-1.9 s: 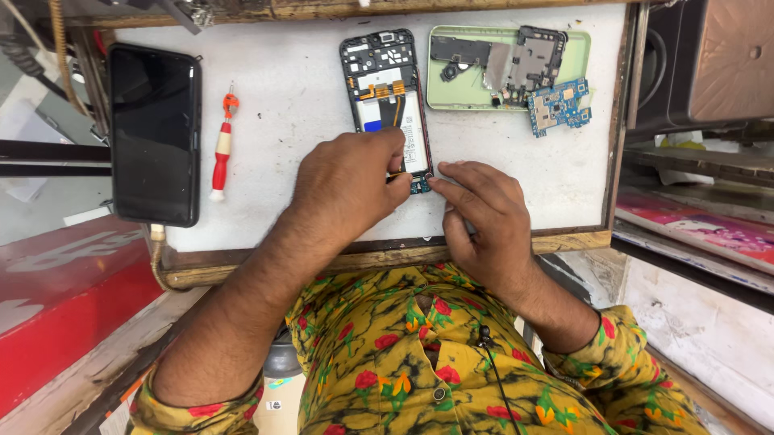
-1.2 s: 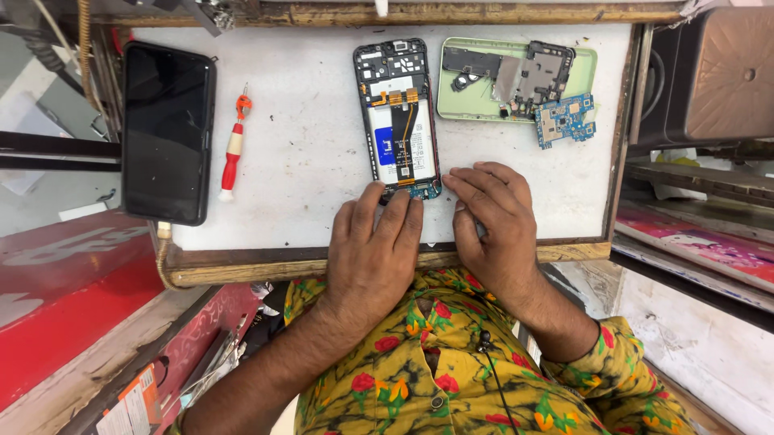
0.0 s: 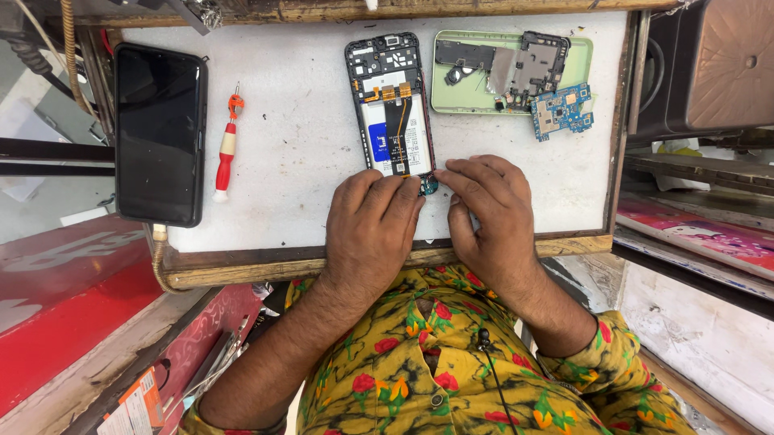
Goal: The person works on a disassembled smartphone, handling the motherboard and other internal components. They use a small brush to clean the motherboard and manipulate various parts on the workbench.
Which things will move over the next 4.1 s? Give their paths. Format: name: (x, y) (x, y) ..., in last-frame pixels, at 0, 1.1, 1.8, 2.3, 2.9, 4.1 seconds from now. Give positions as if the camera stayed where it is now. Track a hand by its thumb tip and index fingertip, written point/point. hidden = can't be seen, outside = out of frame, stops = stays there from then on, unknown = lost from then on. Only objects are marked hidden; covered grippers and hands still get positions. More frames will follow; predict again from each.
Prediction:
left hand: (422, 204)/(414, 178) (422, 202)/(416, 184) (414, 209)/(423, 184) (414, 207)/(423, 183) (425, 219)/(425, 195) (421, 222)/(420, 193)
right hand: (461, 199)/(441, 171) (439, 183)/(441, 170) (435, 178)/(452, 169) (438, 176)/(453, 169) (436, 175)/(453, 169) (449, 195)/(438, 173)

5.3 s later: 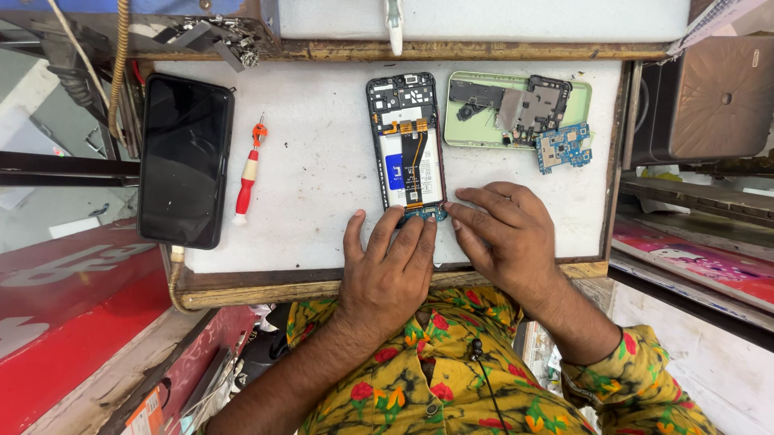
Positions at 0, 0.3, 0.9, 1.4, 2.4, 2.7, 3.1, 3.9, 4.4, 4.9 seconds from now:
opened smartphone chassis: (406, 149) (405, 151) (400, 149) (402, 154) (407, 152) (408, 149) (407, 153) (400, 162) (402, 155) (413, 195)
left hand: (431, 247)/(428, 222) (428, 249)/(427, 221) (423, 248)/(423, 221) (416, 246)/(417, 217) (419, 255)/(418, 217) (419, 252)/(416, 213) (417, 253)/(414, 217) (390, 241)/(386, 200) (384, 195)/(372, 93) (397, 235)/(355, 171)
right hand: (459, 222)/(450, 203) (456, 225)/(450, 206) (452, 229)/(442, 203) (463, 204)/(462, 193) (453, 225)/(440, 203) (449, 230)/(432, 205) (441, 228)/(435, 205) (449, 225)/(470, 172) (462, 224)/(460, 193) (471, 219)/(494, 179)

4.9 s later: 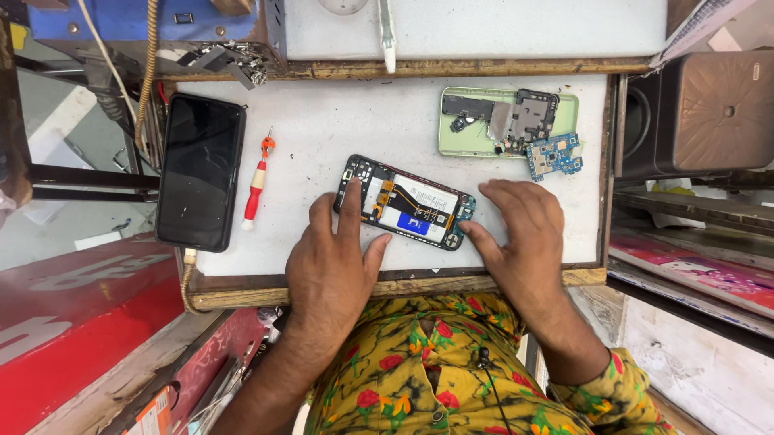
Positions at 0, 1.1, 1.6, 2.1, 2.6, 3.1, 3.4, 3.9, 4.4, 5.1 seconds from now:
opened smartphone chassis: (405, 203) (422, 200) stops
blue motherboard: (554, 156) (554, 156) (554, 156) (554, 156) (551, 153) (523, 188) (463, 233) (454, 244) (428, 258) (416, 256)
left hand: (391, 242)/(350, 181) (401, 243)/(372, 197) (443, 262)/(431, 211) (376, 237)/(362, 197) (376, 234)/(363, 197) (362, 232)/(356, 206) (425, 271)/(415, 231) (444, 283)/(421, 228) (418, 277)/(431, 269) (392, 277)/(387, 249)
right hand: (464, 226)/(485, 187) (469, 235)/(473, 200) (447, 251)/(454, 204) (444, 256)/(451, 212) (524, 177)/(577, 128) (499, 221)/(567, 179) (507, 223)/(463, 210) (494, 238)/(451, 218) (454, 246)/(446, 218) (449, 247)/(434, 231)

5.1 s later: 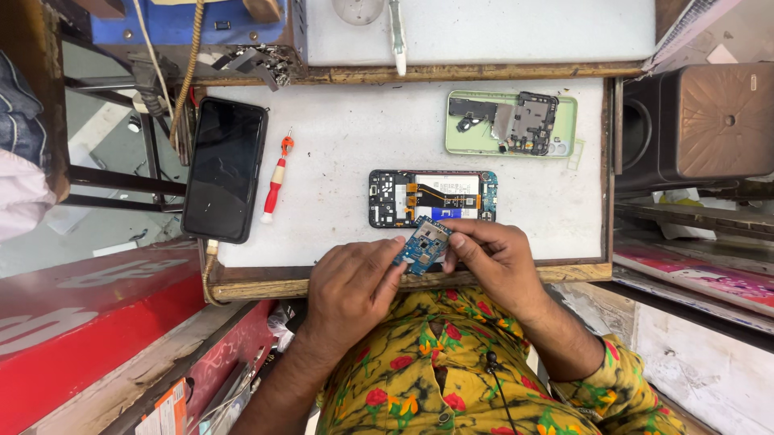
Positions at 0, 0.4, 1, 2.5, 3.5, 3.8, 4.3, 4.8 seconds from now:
blue motherboard: (423, 245) (334, 205) (348, 192) (338, 188) (610, 62) (615, 60) (606, 67) (572, 82)
black motherboard cover with gray foil: (531, 123) (531, 123) (530, 126) (560, 14) (570, 3) stops
black loudspeaker module: (472, 109) (472, 109) (472, 109) (472, 109) (500, 103) (470, 98) (413, 89) (413, 89)
small square camera module: hidden hidden hidden (489, 127) (489, 127) (489, 127) (489, 127) (474, 122)
left hand: (400, 268)/(396, 239) (334, 234)/(314, 208) (338, 219)/(324, 192) (329, 212)/(317, 185) (472, 121)/(473, 96) (462, 100)/(467, 85) (465, 128)/(481, 111) (470, 132)/(485, 117)
right hand: (455, 240)/(440, 225) (490, 219)/(480, 203) (548, 148)/(554, 123) outside (667, 51)/(629, 11) (679, 56)/(625, 8) (669, 57)/(618, 22) (599, 63)/(577, 34)

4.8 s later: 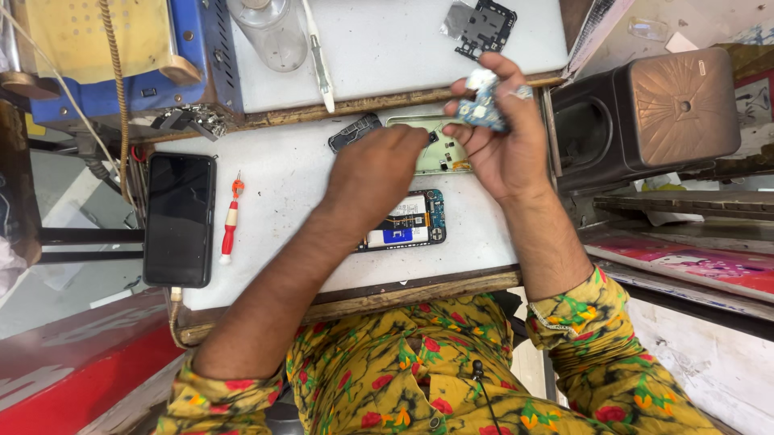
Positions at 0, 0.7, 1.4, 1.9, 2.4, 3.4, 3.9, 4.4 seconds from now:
blue motherboard: (486, 101) (431, 132) (442, 131) (439, 138) (464, 124) (428, 131) (422, 140) (424, 142)
small square camera module: (422, 144) (393, 140) (410, 144) (409, 143) (407, 143) (401, 144) (404, 146) (407, 146)
left hand: (411, 155)/(421, 140) (382, 146)/(385, 128) (404, 147)/(400, 132) (401, 140)/(401, 136) (403, 141)/(402, 113) (394, 150)/(391, 136) (398, 155)/(391, 147) (393, 151)/(393, 138)
right hand: (507, 82)/(487, 59) (429, 119)/(421, 111) (412, 141)/(425, 98) (412, 145)/(422, 108) (433, 129)/(446, 104) (421, 134)/(418, 118) (408, 149)/(411, 136) (411, 149)/(412, 139)

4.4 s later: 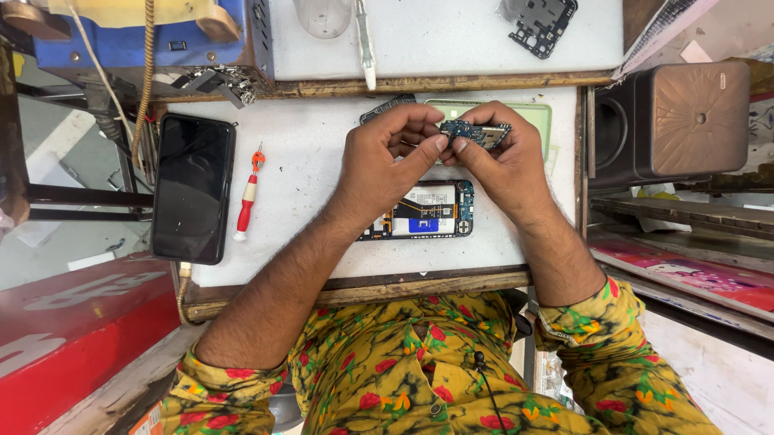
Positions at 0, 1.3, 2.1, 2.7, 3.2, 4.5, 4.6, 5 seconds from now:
blue motherboard: (473, 134) (481, 137) (544, 82) (523, 91) (501, 105) (485, 124) (485, 126) (476, 129)
small square camera module: (444, 135) (452, 137) (528, 70) (502, 82) (480, 97) (462, 122) (461, 127) (451, 134)
left hand: (440, 141)/(441, 127) (446, 146)/(443, 134) (464, 165)/(477, 155) (457, 160)/(460, 156) (442, 127)/(450, 106) (428, 101)/(430, 58) (428, 99)/(429, 56) (442, 115)/(444, 99)
right hand: (458, 140)/(459, 129) (462, 143)/(466, 134) (550, 77)/(545, 71) (525, 90)/(520, 74) (503, 105)/(498, 87) (490, 124)/(476, 91) (484, 130)/(482, 97) (473, 138)/(476, 113)

